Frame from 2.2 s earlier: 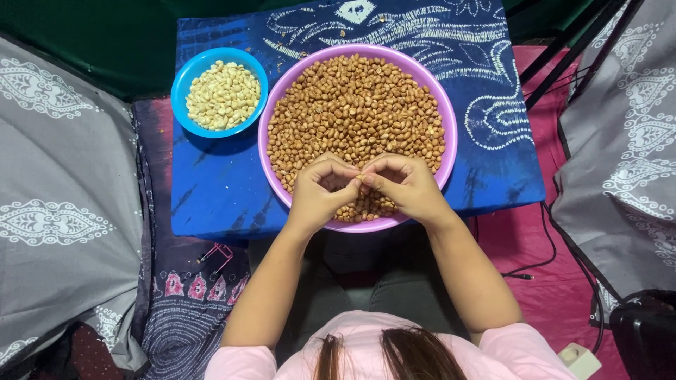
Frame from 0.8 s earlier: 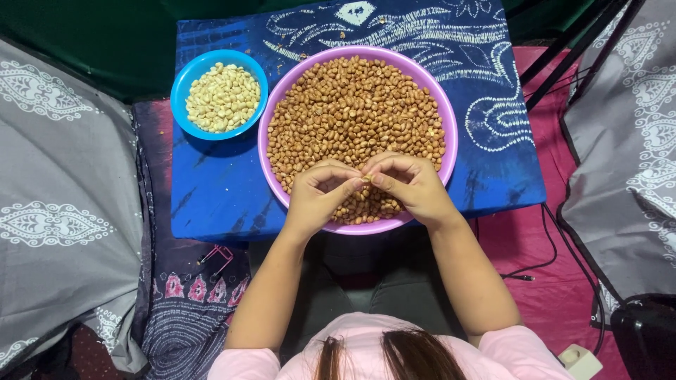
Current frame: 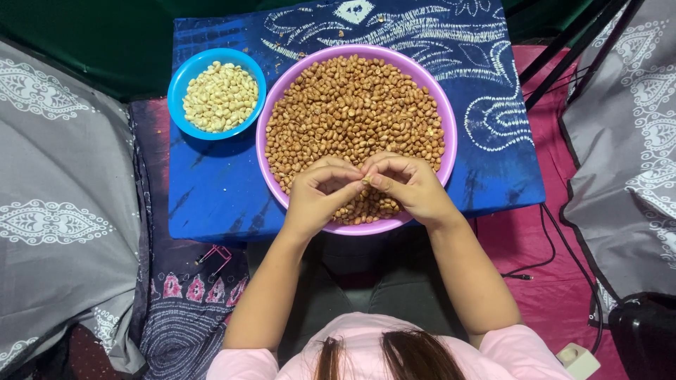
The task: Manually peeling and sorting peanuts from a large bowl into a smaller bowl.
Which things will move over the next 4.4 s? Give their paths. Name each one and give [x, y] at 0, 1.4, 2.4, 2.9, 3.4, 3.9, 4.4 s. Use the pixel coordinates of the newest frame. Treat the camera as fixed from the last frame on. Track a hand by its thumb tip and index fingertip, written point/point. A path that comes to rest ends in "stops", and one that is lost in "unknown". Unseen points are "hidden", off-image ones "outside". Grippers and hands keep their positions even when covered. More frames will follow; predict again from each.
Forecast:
left hand: [362, 186]/[359, 175] [360, 190]/[363, 181] [357, 182]/[364, 178] [357, 181]/[359, 171] [364, 195]/[364, 188] stops
right hand: [369, 180]/[367, 183] [366, 188]/[386, 202] [365, 180]/[388, 199] [364, 183]/[379, 189] [371, 188]/[390, 190] [371, 193]/[405, 197] [369, 193]/[407, 195]

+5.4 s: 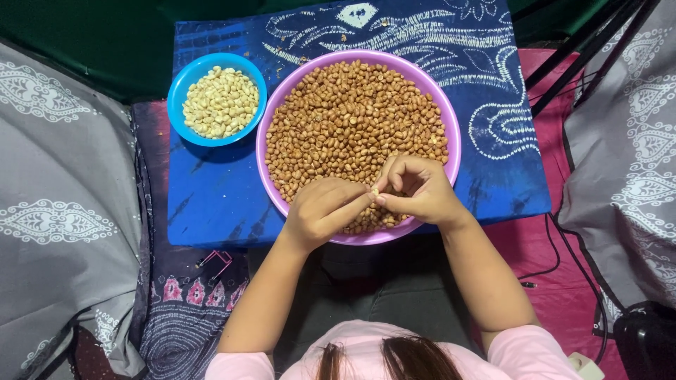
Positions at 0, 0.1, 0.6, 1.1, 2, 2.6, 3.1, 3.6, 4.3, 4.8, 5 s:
peanut: [375, 192] [375, 192] [373, 193] [372, 194] [373, 194] [372, 189] [367, 208] [365, 209] [365, 208] [359, 193] hidden
left hand: [367, 200]/[375, 194] [366, 200]/[373, 196] [365, 201]/[370, 196] [364, 202]/[368, 198] [365, 203]/[371, 195] [365, 192]/[370, 186] [364, 221]/[364, 204] [366, 222]/[363, 205] [365, 218]/[361, 208] [351, 196]/[360, 186] [347, 192]/[355, 185]
right hand: [374, 201]/[402, 194] [375, 202]/[395, 192] [377, 202]/[381, 194] [376, 203]/[381, 193] [375, 201]/[380, 193] [374, 196]/[383, 187] [373, 210]/[409, 221] [371, 209]/[401, 220] [369, 208]/[399, 223] [378, 198]/[399, 215] [366, 198]/[385, 211]

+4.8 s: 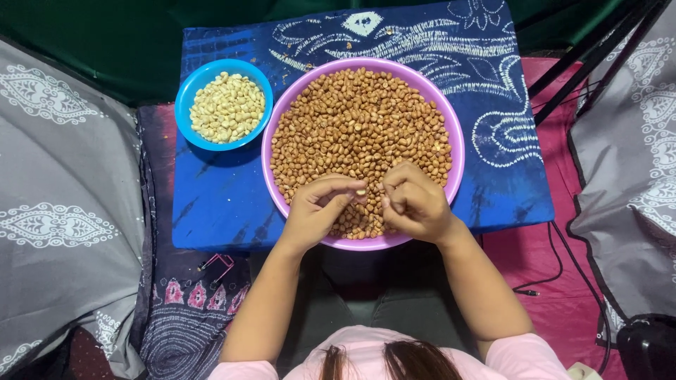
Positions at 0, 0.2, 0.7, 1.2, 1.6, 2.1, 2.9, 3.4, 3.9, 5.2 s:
peanut: [361, 191] hidden hidden hidden [365, 178] [364, 181] [366, 187] stops
left hand: [353, 193]/[362, 184] [349, 190]/[358, 182] [354, 227]/[355, 224] [351, 230]/[348, 224] [359, 187]/[363, 177] [361, 181]/[363, 177] [365, 191]/[360, 186] [364, 193]/[360, 191] [367, 193]/[370, 185] [363, 198]/[362, 192]
right hand: [380, 195]/[401, 212] [368, 195]/[387, 208] [383, 199]/[377, 196] [367, 228]/[364, 225] [369, 187]/[370, 165] [370, 184]/[369, 174] [373, 190]/[370, 184] [373, 191]/[370, 185] [372, 194]/[368, 196] [372, 189]/[395, 205]

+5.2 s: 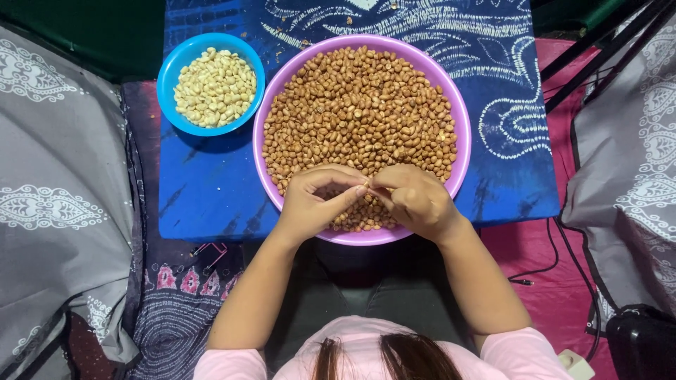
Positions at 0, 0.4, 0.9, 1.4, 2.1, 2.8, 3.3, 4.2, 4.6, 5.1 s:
left hand: [364, 192]/[363, 186] [362, 191]/[362, 185] [364, 191]/[363, 185] [365, 191]/[363, 186] [368, 191]/[367, 187] [371, 199]/[370, 185] [370, 196]/[371, 184] [367, 190]/[371, 177] [364, 186]/[366, 171] [368, 192]/[368, 181]
right hand: [373, 185]/[398, 202] [372, 185]/[397, 203] [372, 190]/[391, 207] [372, 192]/[398, 208] [372, 189]/[390, 206] [376, 198]/[389, 209] [375, 191]/[392, 210] [377, 192]/[397, 209] [383, 187]/[391, 200] [374, 188]/[389, 199]

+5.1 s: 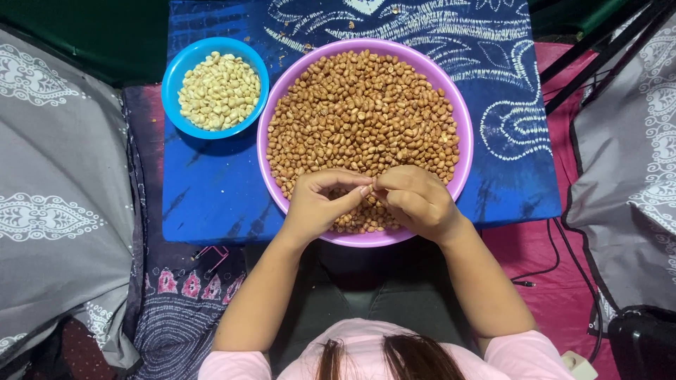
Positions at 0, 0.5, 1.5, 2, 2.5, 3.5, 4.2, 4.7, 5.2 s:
left hand: [367, 194]/[367, 184] [367, 193]/[367, 182] [369, 193]/[369, 182] [370, 192]/[370, 180] [369, 192]/[370, 179] [359, 186]/[357, 172] [357, 188]/[357, 177] stops
right hand: [373, 190]/[388, 201] [377, 203]/[388, 212] [376, 194]/[388, 203] [376, 194]/[388, 204] [376, 193]/[388, 207] [366, 185]/[369, 174] stops

